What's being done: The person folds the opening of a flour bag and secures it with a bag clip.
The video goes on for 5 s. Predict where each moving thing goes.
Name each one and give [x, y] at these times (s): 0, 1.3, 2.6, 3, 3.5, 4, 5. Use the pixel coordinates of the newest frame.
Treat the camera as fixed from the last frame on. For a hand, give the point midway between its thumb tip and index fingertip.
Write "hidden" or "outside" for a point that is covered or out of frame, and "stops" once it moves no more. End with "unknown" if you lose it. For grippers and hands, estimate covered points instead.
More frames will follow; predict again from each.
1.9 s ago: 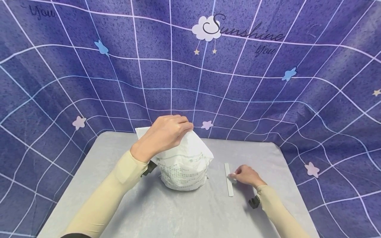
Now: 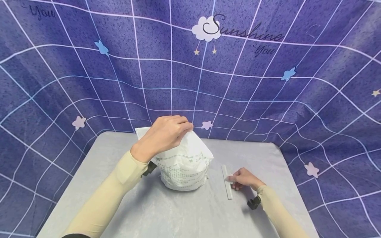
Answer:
long white bag clip: [227, 182] [224, 152] [216, 136] [212, 136] [208, 137] [205, 138] [203, 138]
right hand: [226, 182] [223, 154] [216, 138] [213, 138] [210, 138] [206, 138] [205, 139]

